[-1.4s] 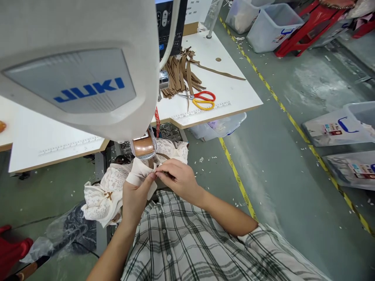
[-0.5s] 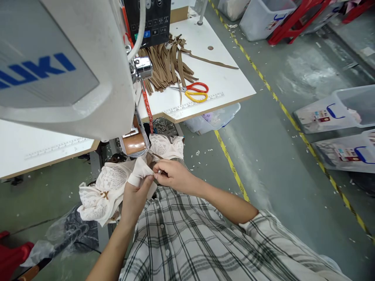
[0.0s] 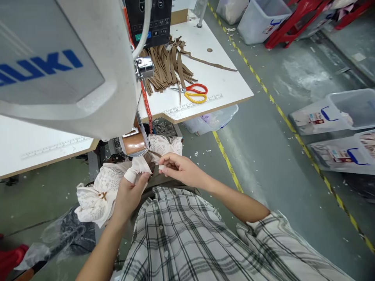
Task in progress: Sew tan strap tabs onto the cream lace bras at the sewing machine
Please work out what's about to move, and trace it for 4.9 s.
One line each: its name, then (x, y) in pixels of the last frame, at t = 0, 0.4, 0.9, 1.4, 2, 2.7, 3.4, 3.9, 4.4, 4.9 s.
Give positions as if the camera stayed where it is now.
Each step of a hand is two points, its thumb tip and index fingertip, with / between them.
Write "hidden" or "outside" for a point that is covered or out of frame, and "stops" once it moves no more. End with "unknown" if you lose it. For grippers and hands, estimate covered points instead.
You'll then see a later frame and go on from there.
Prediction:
cream lace bra with tan straps: (149, 158) (153, 157) (155, 157) (157, 157) (159, 155) (157, 155) (121, 157) (127, 154) stops
left hand: (149, 172)/(150, 168) (152, 175)/(154, 165) (159, 179)/(159, 167) (158, 176)/(154, 164) (161, 176)/(157, 168) (160, 170)/(156, 166) unknown
right hand: (163, 170)/(159, 167) (164, 175)/(159, 171) (165, 181)/(156, 172) (165, 176)/(165, 178) (165, 178)/(165, 176) (162, 173)/(166, 175) (142, 147)/(150, 146) (139, 145)/(152, 137) (138, 143)/(152, 141) (140, 136)/(137, 140)

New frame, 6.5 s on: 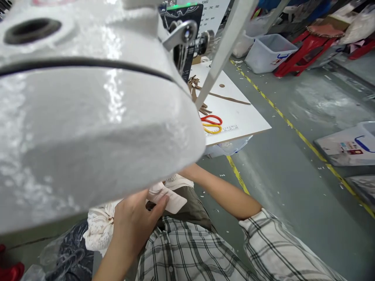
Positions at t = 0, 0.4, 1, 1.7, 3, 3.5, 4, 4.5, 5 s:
cream lace bra with tan straps: (164, 191) (167, 190) (166, 185) (164, 189) (172, 192) (171, 190) (179, 184) (167, 195) (169, 196)
red and yellow handled scissors: (207, 124) (207, 124) (207, 124) (207, 124) (207, 124) (207, 124) (207, 124) (216, 158) (182, 212)
left hand: (161, 195)/(153, 173) (161, 194)/(152, 173) (166, 194)/(153, 172) (168, 200)/(139, 176) (167, 209)/(170, 213) (164, 208)/(165, 219) (160, 199)/(159, 208) (150, 202)/(157, 202) (154, 205)/(156, 216)

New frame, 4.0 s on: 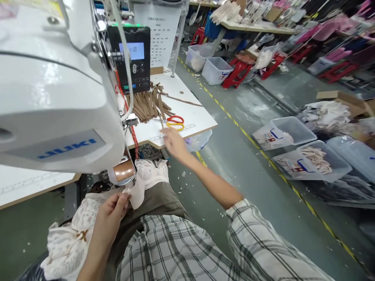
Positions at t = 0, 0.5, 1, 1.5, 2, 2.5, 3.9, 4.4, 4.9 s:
cream lace bra with tan straps: (146, 176) (135, 187) (137, 188) (132, 191) (131, 191) (128, 196) (115, 190) (119, 182) (122, 183)
red and yellow handled scissors: (172, 123) (180, 151) (153, 201) (160, 202) (146, 203) (173, 180) (171, 117) stops
left hand: (128, 192)/(129, 202) (118, 197)/(127, 196) (123, 199)/(126, 209) (113, 200)/(120, 206) (115, 202)/(118, 212) (108, 200)/(113, 209) (142, 217)/(121, 186) (136, 198)/(123, 175) (132, 192)/(120, 171)
right hand: (164, 141)/(160, 136) (178, 158)/(176, 150) (155, 210)/(149, 197) (162, 213)/(152, 200) (146, 214)/(138, 200) (163, 181)/(159, 173) (126, 172)/(129, 172) (123, 153)/(121, 153) unknown

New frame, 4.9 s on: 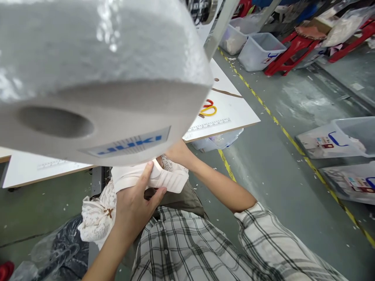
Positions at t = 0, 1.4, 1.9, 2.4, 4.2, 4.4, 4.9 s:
cream lace bra with tan straps: (151, 176) (149, 178) (146, 176) (173, 175) (180, 186) (184, 165) (170, 169)
left hand: (161, 186)/(150, 163) (161, 187)/(150, 165) (162, 187)/(135, 162) (190, 219)/(175, 189) (157, 186)/(156, 174) (151, 181)/(154, 168) (156, 197)/(154, 186)

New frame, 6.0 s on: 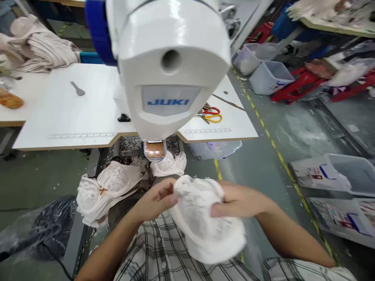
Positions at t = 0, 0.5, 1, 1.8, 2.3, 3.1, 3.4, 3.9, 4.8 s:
cream lace bra with tan straps: (206, 219) (154, 203) (163, 182) (157, 183) (169, 182) (175, 182) (177, 181) (162, 183) (175, 160)
left hand: (183, 197)/(185, 194) (144, 190)/(144, 178) (143, 170)/(135, 159) (144, 172)/(138, 165) (150, 172)/(145, 165) (150, 174)/(144, 168) (150, 173)/(144, 168) (149, 173)/(143, 168) (167, 162)/(161, 149)
right hand: (209, 216)/(201, 215) (184, 188)/(183, 181) (212, 188)/(214, 189) (203, 192)/(200, 191) (221, 194)/(220, 189) (221, 205)/(228, 204) (223, 210)/(234, 211) unknown

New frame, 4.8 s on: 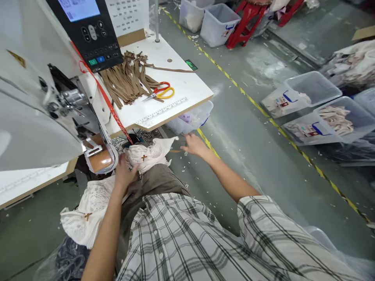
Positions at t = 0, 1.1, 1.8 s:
cream lace bra with tan straps: (145, 157) (139, 171) (93, 202)
cream lace bra with tan straps: (88, 215) (76, 223) outside
left hand: (137, 163)/(128, 153) (68, 233)/(76, 230) (117, 229)/(121, 218)
right hand: (177, 147)/(179, 138) (138, 177)/(137, 166) (115, 228)/(111, 218)

